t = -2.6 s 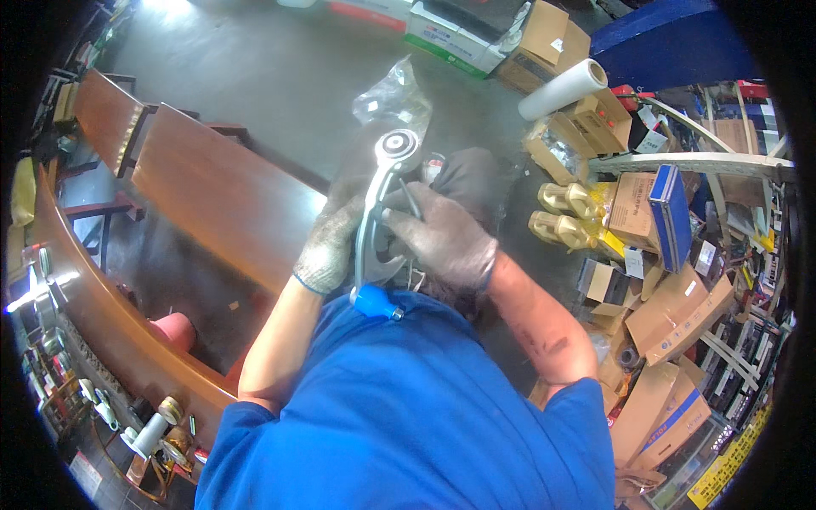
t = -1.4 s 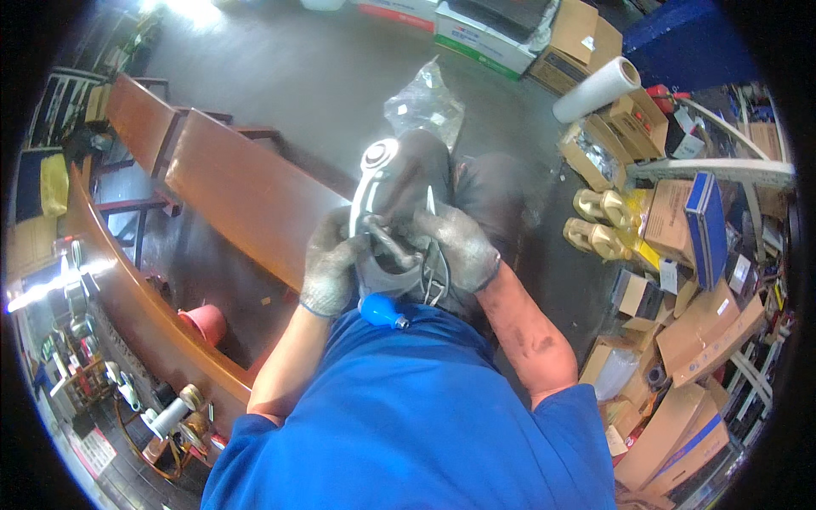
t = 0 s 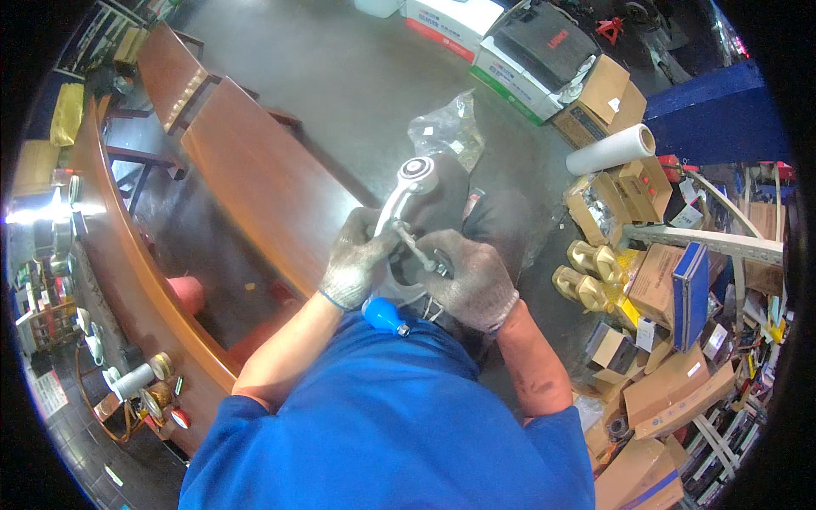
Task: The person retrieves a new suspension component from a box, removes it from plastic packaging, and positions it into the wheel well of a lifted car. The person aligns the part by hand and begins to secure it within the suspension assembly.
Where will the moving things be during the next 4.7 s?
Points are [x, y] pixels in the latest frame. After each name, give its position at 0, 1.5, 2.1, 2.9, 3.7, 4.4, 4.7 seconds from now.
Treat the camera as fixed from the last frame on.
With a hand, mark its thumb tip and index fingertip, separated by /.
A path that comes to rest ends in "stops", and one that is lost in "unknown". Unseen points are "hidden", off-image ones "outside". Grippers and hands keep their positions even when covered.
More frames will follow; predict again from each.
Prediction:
silver U-shaped control arm with link rod: [389, 236] [374, 236] [371, 238] [370, 237] [376, 234] [403, 237] [409, 236]
left hand: [398, 235]/[391, 219] [379, 232]/[376, 216] [378, 234]/[375, 214] [379, 228]/[379, 217] [380, 234]/[375, 215] [412, 245]/[398, 224] [414, 244]/[399, 224]
right hand: [420, 271]/[424, 242] [420, 247]/[433, 237] [410, 231]/[420, 228] [418, 243]/[433, 237] [420, 238]/[429, 233] [422, 235]/[425, 219] [419, 239]/[426, 222]

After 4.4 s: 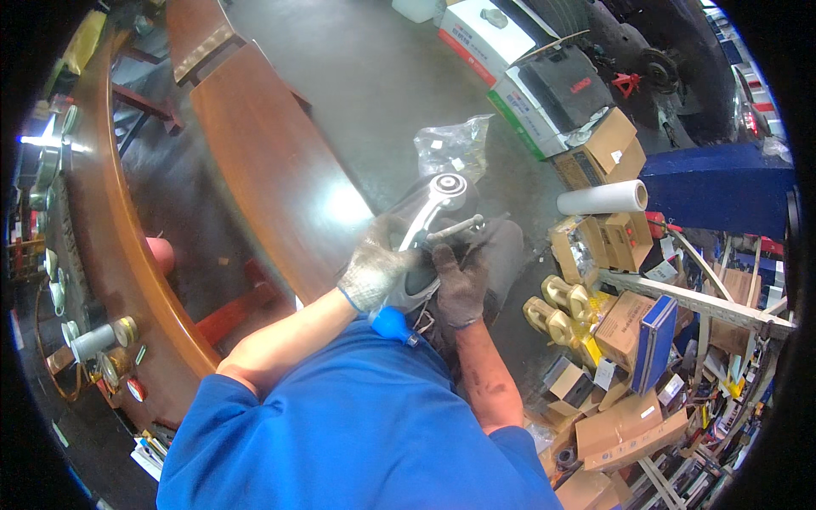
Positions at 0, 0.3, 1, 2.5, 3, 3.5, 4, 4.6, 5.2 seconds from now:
silver U-shaped control arm with link rod: [413, 245] [420, 246] [507, 292] [473, 306] [492, 301] [486, 289] [485, 283] [475, 267] [474, 255]
needle-nose pliers: hidden [474, 246] [572, 307] [544, 331] [553, 323] [543, 311] [543, 306] [530, 276] [532, 272]
blue plastic ball joint cap: [391, 324] [394, 324] [466, 350] hidden [452, 345] [456, 344] [454, 340] [437, 341] [443, 331]
left hand: [420, 254]/[407, 231] [422, 254]/[409, 231] [504, 306]/[516, 273] [509, 324]/[514, 306] [496, 330]/[504, 301] [489, 319]/[501, 291] [482, 311]/[491, 281] [477, 272]/[483, 257] [473, 259]/[482, 251]
right hand: [435, 248]/[440, 232] [433, 251]/[441, 236] [535, 295]/[531, 281] [519, 327]/[514, 309] [508, 325]/[509, 301] [500, 309]/[503, 291] [501, 309]/[497, 295] [482, 284]/[502, 248] [483, 277]/[488, 257]

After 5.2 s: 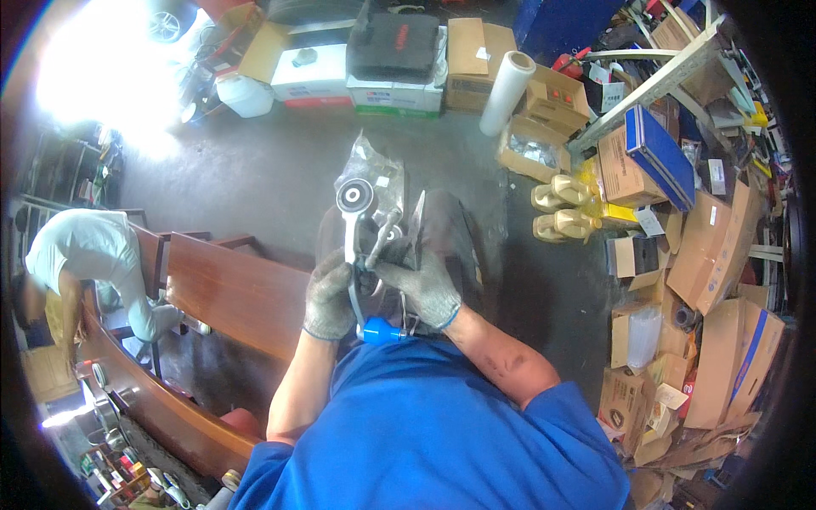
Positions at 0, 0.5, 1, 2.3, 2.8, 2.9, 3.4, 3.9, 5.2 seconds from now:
silver U-shaped control arm with link rod: [353, 261] [355, 255] [331, 244] [318, 215] [298, 211] [298, 208] [319, 170] [297, 48] outside
needle-nose pliers: [416, 229] [427, 202] [464, 237] [418, 226] [397, 237] [402, 235] [405, 193] [406, 69] outside
blue plastic ball joint cap: [380, 330] [358, 324] hidden [365, 283] [360, 272] [356, 270] [363, 214] [349, 76] outside
left hand: [345, 267]/[366, 251] [358, 274]/[360, 251] [377, 251]/[358, 227] [336, 213]/[314, 194] [319, 210]/[301, 190] [319, 206]/[301, 188] [334, 160]/[323, 149] [316, 31]/[309, 40] outside
right hand: [375, 269]/[369, 252] [405, 230]/[401, 214] [436, 254]/[428, 251] [395, 246]/[394, 233] [380, 252]/[382, 250] [378, 253]/[375, 252] [379, 207]/[370, 195] [373, 71]/[360, 73] outside

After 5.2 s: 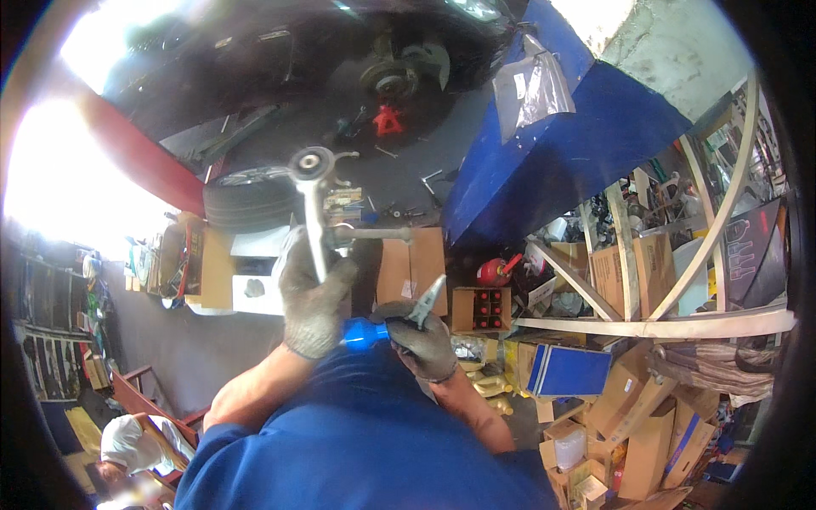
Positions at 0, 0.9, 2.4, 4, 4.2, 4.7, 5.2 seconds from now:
silver U-shaped control arm with link rod: [319, 255] [342, 110] [314, 69] [292, 78] [290, 79] [291, 82] [310, 78]
needle-nose pliers: [422, 309] [392, 141] [347, 58] [321, 59] [319, 58] [320, 64] [346, 58]
blue plastic ball joint cap: [363, 334] [349, 141] [350, 66] [326, 68] [325, 68] [326, 72] [347, 70]
left hand: [349, 260]/[334, 226] [355, 100]/[356, 99] [318, 54]/[310, 64] [292, 64]/[282, 74] [291, 66]/[283, 75] [292, 67]/[283, 78] [312, 68]/[303, 79]
right hand: [388, 329]/[382, 308] [366, 144]/[365, 149] [350, 61]/[353, 68] [330, 64]/[327, 70] [329, 63]/[324, 69] [328, 69]/[324, 75] [345, 61]/[347, 66]

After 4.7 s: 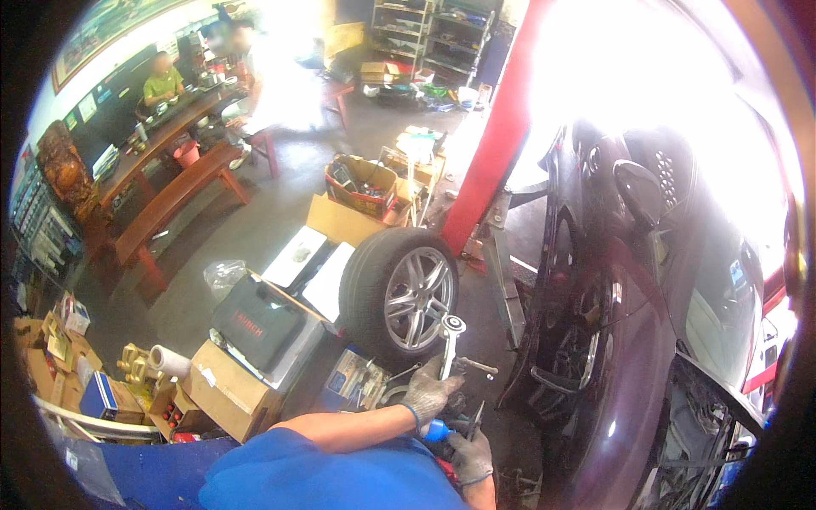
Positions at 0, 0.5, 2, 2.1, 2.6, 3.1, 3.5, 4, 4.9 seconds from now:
silver U-shaped control arm with link rod: [445, 372] [425, 404] [424, 462] [421, 456] [379, 422] [328, 403] [334, 384] [370, 394] [306, 459]
needle-nose pliers: [474, 423] [500, 459] [470, 486] [469, 485] [463, 471] [451, 475] [439, 479] [425, 487] [431, 472]
blue plastic ball joint cap: [437, 431] [473, 455] hidden hidden hidden hidden hidden hidden hidden
left hand: [462, 381]/[456, 361] [442, 413]/[435, 393] [444, 466]/[439, 447] [441, 460]/[438, 442] [396, 420]/[392, 409] [340, 385]/[339, 377] [347, 374]/[346, 365] [384, 387]/[385, 379] [310, 440]/[308, 440]
right hand: [450, 434]/[450, 424] [492, 458]/[483, 457] [453, 482]/[453, 482] [454, 482]/[454, 485] [449, 469]/[449, 473] [433, 477]/[435, 480] [424, 483]/[423, 488] [409, 487]/[405, 488] [416, 475]/[413, 472]

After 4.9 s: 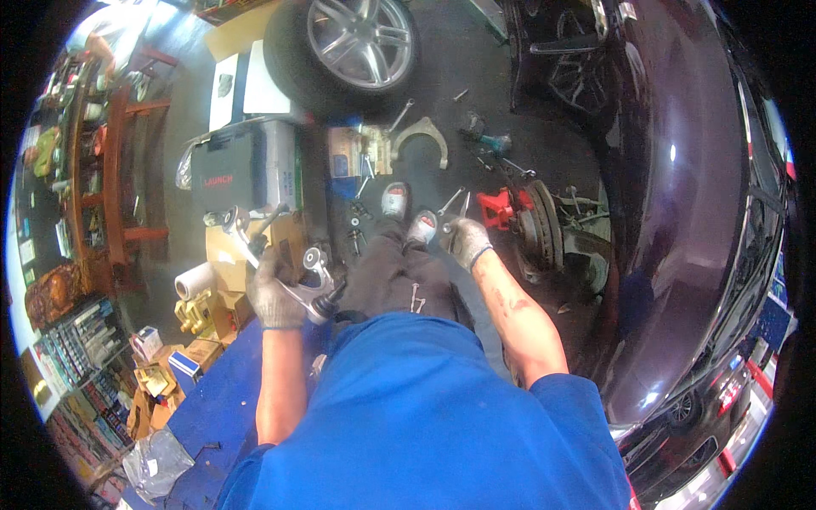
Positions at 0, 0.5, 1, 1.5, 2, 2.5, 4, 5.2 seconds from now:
silver U-shaped control arm with link rod: [281, 270] [278, 281] [282, 267] [278, 267] [274, 279] [275, 271] [285, 169] [219, 222]
needle-nose pliers: [463, 212] [412, 214] [430, 207] [435, 199] [472, 220] [495, 248] [436, 305] hidden
left hand: [270, 243]/[271, 245] [268, 257]/[268, 248] [275, 243]/[275, 226] [273, 248]/[266, 238] [266, 257]/[258, 246] [266, 245]/[264, 247] [318, 184]/[324, 150] [237, 242]/[229, 188]
right hand: [447, 223]/[443, 220] [397, 235]/[395, 225] [404, 239]/[396, 218] [412, 218]/[410, 211] [461, 237]/[460, 238] [483, 262]/[481, 263] [451, 311]/[462, 310] [245, 241]/[250, 229]

